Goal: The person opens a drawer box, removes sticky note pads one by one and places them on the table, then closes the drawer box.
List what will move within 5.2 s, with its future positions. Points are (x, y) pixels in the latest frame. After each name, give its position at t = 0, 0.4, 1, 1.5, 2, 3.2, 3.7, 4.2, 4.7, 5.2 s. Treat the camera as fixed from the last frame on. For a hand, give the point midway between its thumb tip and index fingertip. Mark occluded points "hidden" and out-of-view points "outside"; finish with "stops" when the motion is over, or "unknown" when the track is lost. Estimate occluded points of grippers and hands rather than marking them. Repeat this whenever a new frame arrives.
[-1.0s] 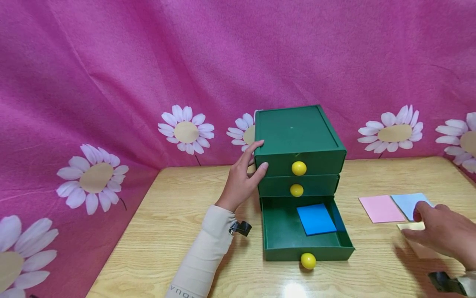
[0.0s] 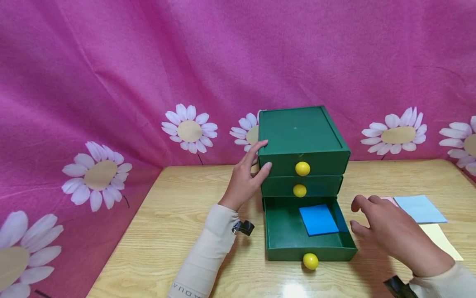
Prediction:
bright blue sticky note pad: (318, 219) (318, 219) (318, 219) (312, 219) (309, 217) (306, 218) (306, 218) (307, 219) (306, 217) (305, 214)
right hand: (350, 216) (333, 218) (316, 217) (313, 221) (308, 221) (307, 218) (308, 218) (308, 219) (307, 219) (307, 215)

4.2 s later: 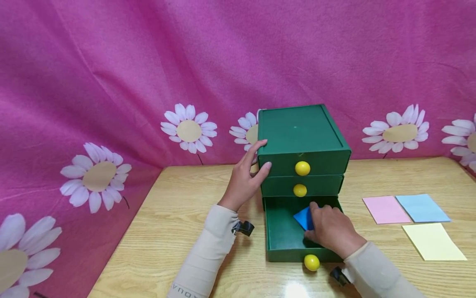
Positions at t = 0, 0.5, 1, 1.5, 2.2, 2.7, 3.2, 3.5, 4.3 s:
bright blue sticky note pad: (307, 219) (306, 217) (305, 214) (306, 211) (315, 209) (325, 208) (333, 209) (340, 212) (354, 217)
right hand: (308, 219) (307, 219) (307, 215) (308, 213) (317, 209) (326, 209) (332, 213) (339, 216) (352, 220)

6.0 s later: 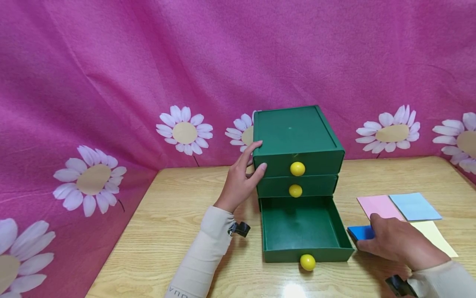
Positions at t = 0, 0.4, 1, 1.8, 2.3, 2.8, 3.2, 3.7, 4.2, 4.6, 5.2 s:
bright blue sticky note pad: (364, 234) (365, 236) (364, 238) (368, 239) (370, 238) (370, 238) (380, 242) stops
right hand: (362, 232) (361, 236) (360, 240) (365, 238) (366, 237) (367, 236) (362, 228) (347, 225) (327, 237) (317, 249) (307, 260)

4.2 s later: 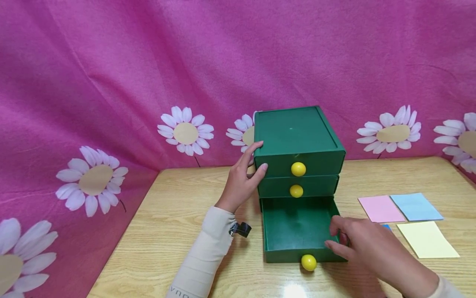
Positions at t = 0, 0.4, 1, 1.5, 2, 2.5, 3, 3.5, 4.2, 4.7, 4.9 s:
green plastic drawer with yellow knob: (305, 233) (305, 233) (305, 233) (305, 232) (305, 233) (303, 229) (302, 226) (302, 225) (300, 219) (299, 215) (298, 212)
right hand: (328, 237) (318, 249) (308, 260) (303, 266) (305, 267) (299, 263) (300, 257) (300, 254) (298, 239) (298, 230) (296, 225)

